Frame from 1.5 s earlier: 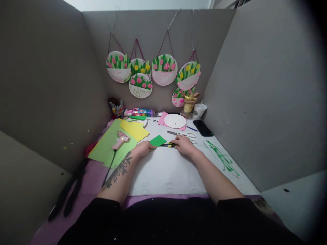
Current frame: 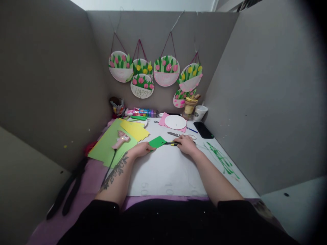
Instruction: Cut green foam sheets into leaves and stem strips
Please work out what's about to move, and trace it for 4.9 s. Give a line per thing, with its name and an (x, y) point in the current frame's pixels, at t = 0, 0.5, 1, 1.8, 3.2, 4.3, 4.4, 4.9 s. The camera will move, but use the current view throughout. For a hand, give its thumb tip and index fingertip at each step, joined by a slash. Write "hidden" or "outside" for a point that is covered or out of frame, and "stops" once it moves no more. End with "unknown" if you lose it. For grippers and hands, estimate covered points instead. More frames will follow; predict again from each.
narrow green foam strip: hidden hidden hidden hidden hidden (170, 140) (173, 139) (160, 140)
black and yellow utility knife: (175, 144) (170, 148) (169, 148) (167, 150) (159, 158) (183, 142) stops
left hand: (151, 150)/(156, 150) (151, 151)/(156, 150) (153, 151)/(154, 152) (152, 151)/(153, 152) (150, 150)/(153, 152) (158, 147)/(157, 149) (158, 147)/(157, 150) (150, 139)/(150, 142)
right hand: (179, 144)/(173, 141) (174, 149)/(168, 146) (173, 149)/(168, 145) (171, 151)/(165, 147) (163, 158)/(157, 154) (164, 143)/(165, 144) (167, 141)/(168, 143) (170, 142)/(171, 143)

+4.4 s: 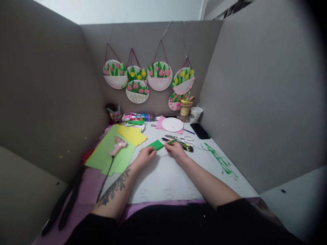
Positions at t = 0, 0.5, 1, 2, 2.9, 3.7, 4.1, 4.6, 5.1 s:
narrow green foam strip: (170, 142) (157, 144) (151, 144) (150, 144) (145, 141) (147, 134) (140, 132) (134, 134) (136, 135)
white-handled scissors: (180, 139) (180, 139) (180, 139) (180, 139) (180, 139) (184, 128) (163, 141) (158, 149) (158, 149)
left hand: (156, 152)/(155, 155) (147, 144)/(147, 147) (151, 143)/(148, 149) (155, 148)/(152, 152) (150, 142)/(148, 147) (153, 135)/(150, 139) (150, 133)/(144, 133) (144, 135)/(138, 133) (146, 136)/(140, 134)
right hand: (164, 145)/(166, 147) (167, 145)/(169, 146) (162, 149)/(163, 151) (161, 149)/(163, 151) (189, 139)/(187, 138) (187, 134)/(188, 129) (161, 153)/(160, 151) (160, 163)/(158, 159) (161, 162)/(158, 158)

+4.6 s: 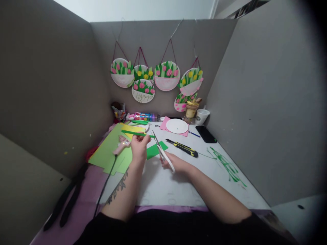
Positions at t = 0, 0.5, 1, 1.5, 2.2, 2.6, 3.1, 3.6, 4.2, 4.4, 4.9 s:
narrow green foam strip: (138, 134) (140, 134) (141, 134) (141, 134) (141, 134) (141, 134) (142, 132) (145, 131) stops
left hand: (149, 135)/(143, 133) (150, 137)/(145, 134) (151, 137)/(145, 134) (151, 137)/(145, 134) (151, 137)/(146, 134) (151, 137)/(146, 134) (152, 136)/(144, 136) (152, 135)/(145, 136) (151, 135)/(146, 136) (151, 135)/(147, 136) (150, 137)/(149, 140)

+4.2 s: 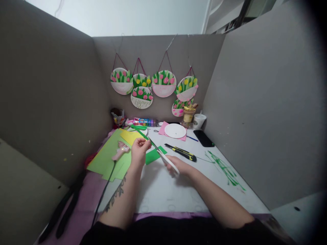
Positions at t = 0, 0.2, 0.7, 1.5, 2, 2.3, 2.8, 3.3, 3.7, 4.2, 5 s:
narrow green foam strip: (144, 135) (144, 135) (144, 137) (147, 138) (146, 138) (146, 138) (147, 138) (146, 140) (149, 142) (149, 143) (163, 152)
white-handled scissors: (161, 154) (161, 154) (161, 154) (162, 154) (162, 154) (161, 154) (161, 154) (161, 155) (163, 156) (165, 151) (172, 144)
left hand: (150, 140)/(145, 141) (150, 140)/(146, 141) (148, 142)/(148, 145) (151, 144)/(150, 148) (150, 143)/(148, 146) (149, 143)/(148, 147) (151, 144)/(148, 147) (148, 142)/(145, 145) (151, 143)/(147, 147) (150, 143)/(146, 146) (161, 151)/(161, 153)
right hand: (167, 169)/(166, 166) (167, 168)/(166, 165) (167, 169)/(166, 166) (167, 168)/(166, 165) (167, 168)/(167, 165) (167, 169)/(166, 166) (167, 168)/(166, 165) (167, 169)/(167, 166) (166, 169)/(167, 166) (166, 163)/(166, 162) (165, 160)/(167, 157)

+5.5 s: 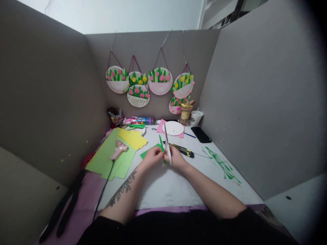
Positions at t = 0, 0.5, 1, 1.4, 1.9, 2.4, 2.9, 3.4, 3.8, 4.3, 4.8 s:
narrow green foam strip: (162, 148) (158, 144) (156, 145) (143, 138) (138, 139) stops
white-handled scissors: (167, 143) (170, 142) (170, 142) (165, 146) (161, 152) stops
left hand: (163, 153)/(161, 156) (160, 146)/(158, 150) (162, 151)/(159, 154) (151, 141)/(149, 146) (145, 140)/(145, 144) (147, 140)/(145, 146) stops
right hand: (163, 156)/(165, 152) (164, 154)/(167, 151) (165, 154)/(167, 150) (164, 158)/(165, 155) (163, 166)/(161, 162) stops

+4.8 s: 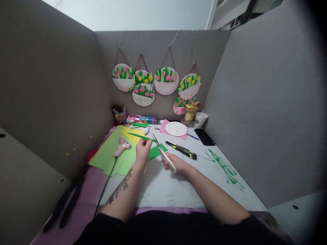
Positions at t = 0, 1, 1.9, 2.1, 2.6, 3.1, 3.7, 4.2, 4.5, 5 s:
narrow green foam strip: (143, 137) (142, 136) (144, 135) (144, 135) (146, 136) (149, 136) stops
right hand: (164, 164)/(163, 161) (164, 161)/(165, 161) (166, 161)/(168, 161) (167, 162)/(168, 161) (169, 163)/(172, 161) stops

